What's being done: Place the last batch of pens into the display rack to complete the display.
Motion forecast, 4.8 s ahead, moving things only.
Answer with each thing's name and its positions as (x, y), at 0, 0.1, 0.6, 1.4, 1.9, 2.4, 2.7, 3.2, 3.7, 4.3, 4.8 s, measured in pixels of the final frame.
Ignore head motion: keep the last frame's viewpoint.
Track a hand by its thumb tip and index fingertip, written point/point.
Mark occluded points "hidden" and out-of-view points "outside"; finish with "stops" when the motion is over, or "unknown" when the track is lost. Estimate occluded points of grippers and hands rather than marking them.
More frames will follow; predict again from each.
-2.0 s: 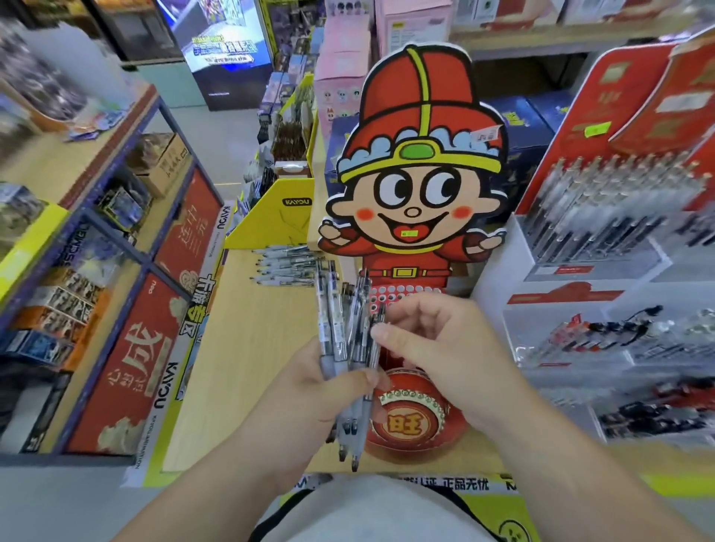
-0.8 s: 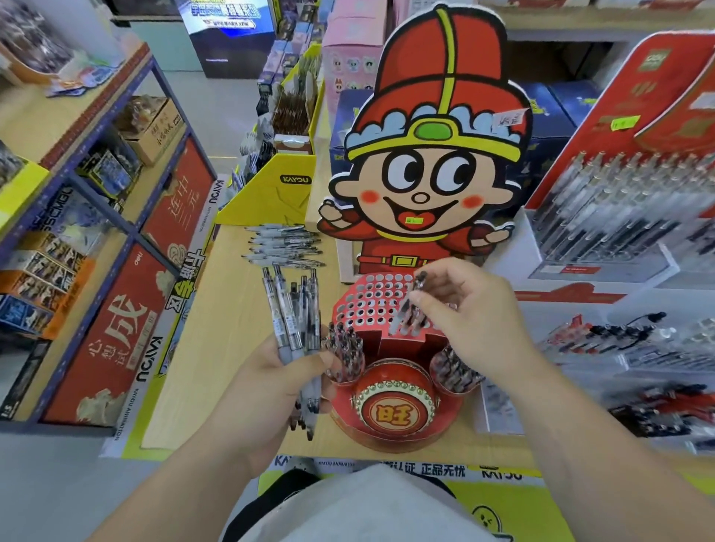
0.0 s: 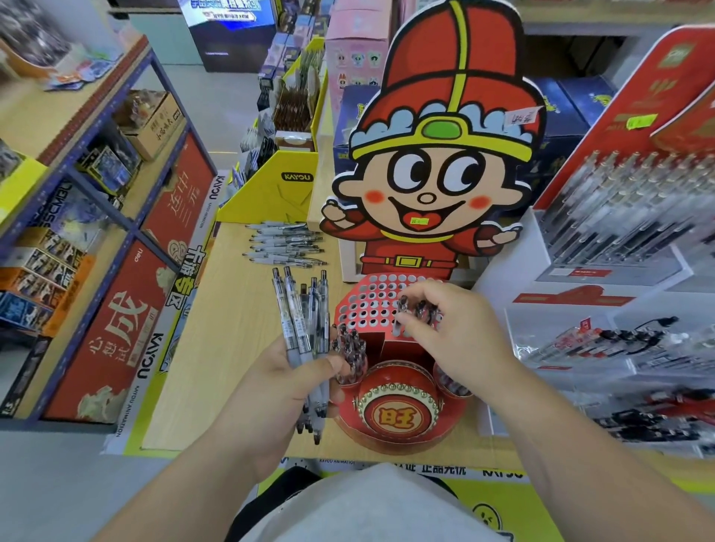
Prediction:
bunch of grey gel pens: (305, 346) (308, 346) (309, 347) (349, 343) (333, 335) (300, 338) (296, 341) (287, 342) (284, 348) (314, 343) (349, 331)
grey gel pen: hidden hidden hidden (376, 337) (397, 309) (396, 295) (391, 294) (387, 302) (386, 302) hidden hidden
left hand: (336, 361)/(334, 348) (339, 361)/(335, 346) (340, 360)/(338, 347) (388, 379)/(390, 360) (368, 345)/(363, 343) (333, 339)/(328, 335) (326, 345)/(324, 338) (318, 347)/(316, 335) (315, 352)/(314, 345) (354, 358)/(347, 346) (390, 353)/(381, 341)
right hand: (400, 316)/(399, 298) (399, 314)/(399, 298) (403, 314)/(402, 300) (386, 300)/(384, 289) (417, 272)/(411, 263) (399, 280)/(395, 265) (395, 279)/(390, 261) (385, 297)/(377, 283) (384, 295)/(381, 283) (377, 280)/(384, 254) (418, 306)/(410, 294)

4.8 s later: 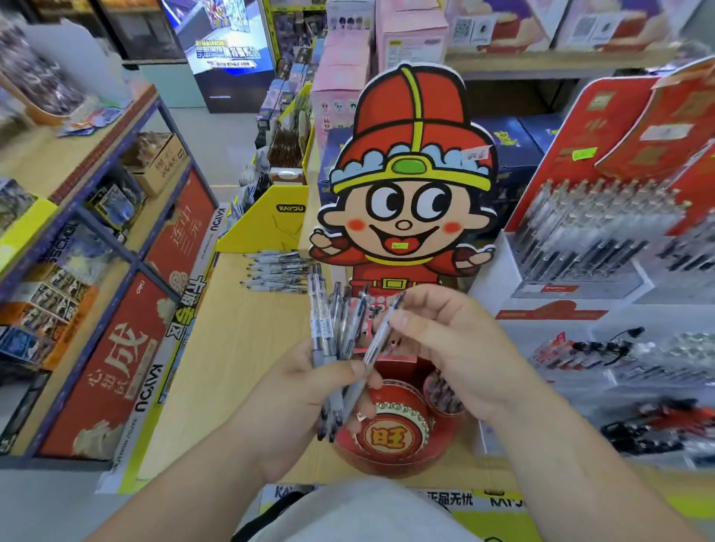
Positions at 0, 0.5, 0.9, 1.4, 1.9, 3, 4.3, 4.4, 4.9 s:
bunch of grey gel pens: (333, 349) (305, 350) (301, 354) (298, 354) (300, 357) (322, 352) (312, 356) (313, 355) (325, 350)
grey gel pen: (374, 350) (416, 284) (392, 314) (386, 315) (379, 321) hidden hidden hidden hidden
grey gel pen: hidden hidden hidden hidden hidden (435, 280) (402, 323) (398, 323) hidden
left hand: (370, 368)/(364, 358) (330, 360)/(334, 351) (327, 363)/(328, 359) (324, 362)/(326, 352) (328, 364)/(328, 352) (356, 359)/(361, 348) (328, 339)/(346, 357) (329, 340)/(347, 357) (347, 337)/(361, 354)
right hand: (393, 322)/(387, 312) (427, 270)/(434, 255) (395, 307)/(399, 296) (386, 310)/(382, 293) (387, 304)/(380, 302) (484, 251)/(483, 240) (400, 312)/(405, 308) (398, 313)/(399, 309) (409, 293)/(404, 280)

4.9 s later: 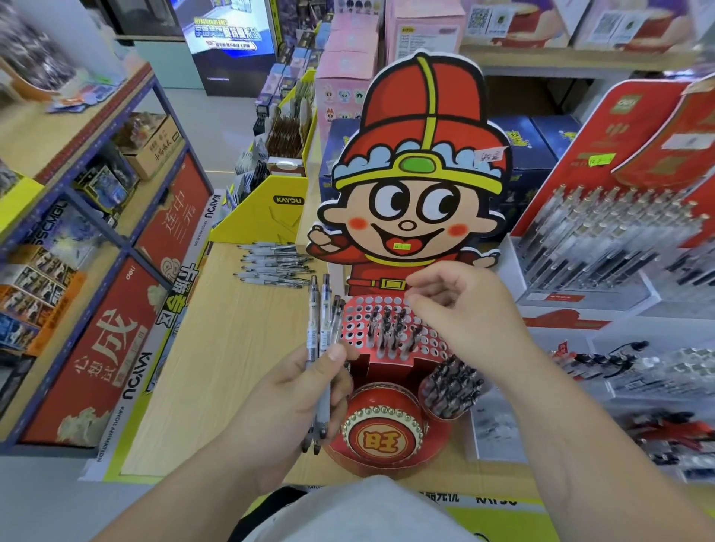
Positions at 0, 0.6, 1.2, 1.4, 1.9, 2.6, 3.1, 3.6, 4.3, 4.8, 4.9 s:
bunch of grey gel pens: (321, 355) (366, 355) (333, 351) (323, 350) (322, 353) (326, 355) (380, 356) (386, 358) (342, 346) (339, 349) (337, 350)
grey gel pen: hidden (394, 348) (467, 280) (448, 294) (417, 325) (407, 329) hidden hidden hidden hidden hidden
grey gel pen: hidden hidden hidden hidden hidden hidden (401, 355) (415, 369) (443, 326) (432, 332) (431, 330)
left hand: (345, 343)/(358, 359) (390, 363)/(400, 348) (355, 342)/(348, 367) (339, 340)/(342, 362) (341, 343)/(340, 367) (344, 348)/(342, 374) (400, 368)/(418, 374) (401, 365)/(403, 382) (355, 340)/(373, 347) (353, 351)/(371, 356) (351, 352)/(369, 357)
right hand: (410, 298)/(406, 283) (402, 323)/(403, 316) (496, 258)/(497, 245) (462, 281)/(461, 261) (422, 308)/(415, 290) (412, 316)/(405, 307) (398, 332)/(414, 329) (428, 344)/(434, 348) (455, 314)/(458, 304) (438, 326)/(437, 315) (438, 323)/(438, 314)

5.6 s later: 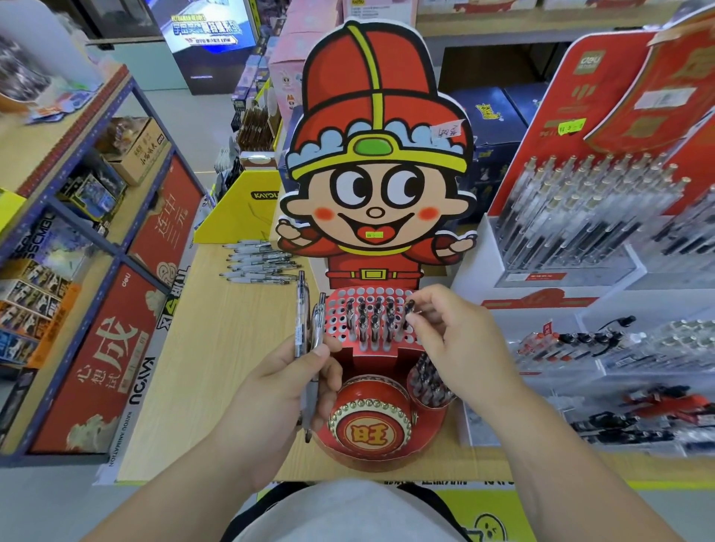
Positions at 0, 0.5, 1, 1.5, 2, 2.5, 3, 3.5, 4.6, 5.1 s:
bunch of grey gel pens: (308, 349) (310, 352) (341, 351) hidden hidden hidden hidden hidden hidden hidden
grey gel pen: hidden hidden (354, 359) (383, 357) (433, 328) (446, 285) (416, 286) (406, 289) (403, 309) (406, 311)
grey gel pen: hidden hidden hidden (288, 330) (294, 310) (315, 283) (330, 292) (339, 301) (352, 310) (350, 307)
left hand: (325, 349)/(345, 351) (325, 354)/(344, 357) (345, 342)/(365, 375) (282, 332)/(313, 347) (292, 311)/(313, 316) (318, 270)/(330, 267) (328, 284)/(324, 288) (335, 293)/(332, 301) (351, 297)/(362, 286) (340, 301)/(352, 287)
right hand: (410, 316)/(407, 301) (410, 323)/(405, 290) (358, 340)/(364, 341) (413, 322)/(408, 316) (455, 297)/(455, 282) (466, 270)/(468, 254) (434, 275)/(433, 252) (424, 285)/(417, 263) (409, 304)/(398, 289) (419, 309)/(400, 285)

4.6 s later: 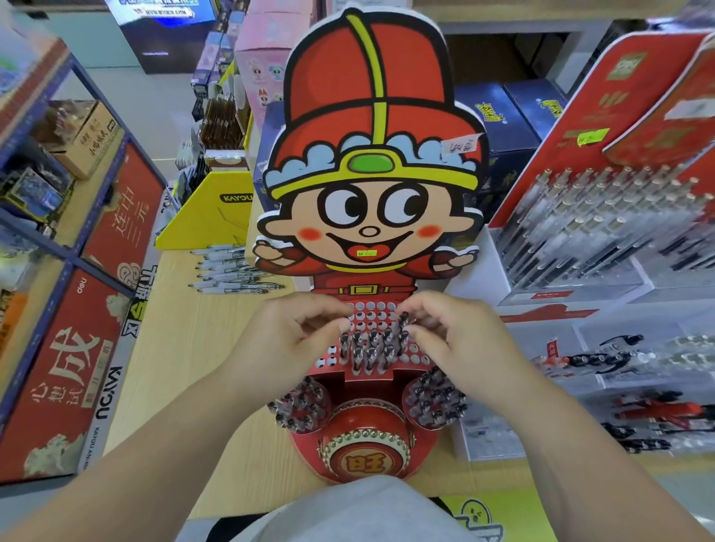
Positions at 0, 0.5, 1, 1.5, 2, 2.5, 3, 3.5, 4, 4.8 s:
batch of grey gel pens: (232, 270) (232, 270) (232, 270) (232, 270) (232, 270) (232, 270) (232, 270) (235, 279) (223, 293) (216, 315)
left hand: (344, 324)/(356, 313) (331, 328)/(345, 312) (192, 320)/(192, 295) (94, 317)/(110, 286) (123, 332)/(145, 292) (191, 282)/(215, 258) (217, 285)/(239, 251) (209, 282)/(231, 260) (211, 287)/(235, 263) (213, 305)/(236, 288)
right hand: (407, 328)/(395, 311) (418, 331)/(397, 306) (285, 317)/(287, 300) (143, 363)/(173, 331) (151, 389)/(186, 362) (197, 330)/(237, 322) (202, 316)/(246, 305) (204, 301)/(238, 287) (188, 327)/(225, 318) (184, 339)/(220, 337)

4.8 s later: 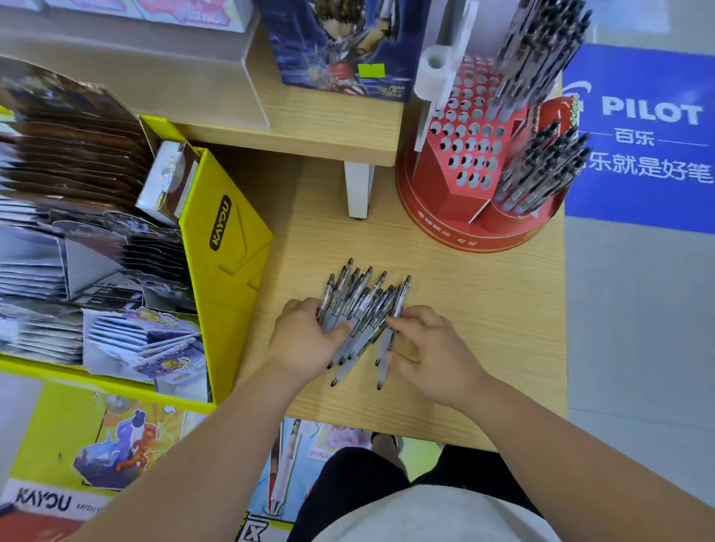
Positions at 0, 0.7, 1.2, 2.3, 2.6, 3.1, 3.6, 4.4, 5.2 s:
batch of grey gel pens: (360, 318) (370, 326) (371, 327) (370, 336) (370, 336) (363, 337) (357, 338) (404, 339) (569, 288)
left hand: (349, 318)/(320, 300) (360, 326)/(339, 311) (364, 314)/(347, 319) (367, 334)/(341, 327) (366, 332)/(341, 324) (366, 332)/(357, 331) (360, 329)/(358, 324) (408, 328)/(419, 311) (569, 269)/(558, 246)
right hand: (387, 354)/(387, 315) (387, 323)/(397, 304) (383, 326)/(390, 319) (382, 334)/(391, 329) (381, 334)/(392, 327) (368, 331)/(379, 324) (357, 327)/(372, 318) (406, 327)/(418, 313) (573, 256)/(585, 248)

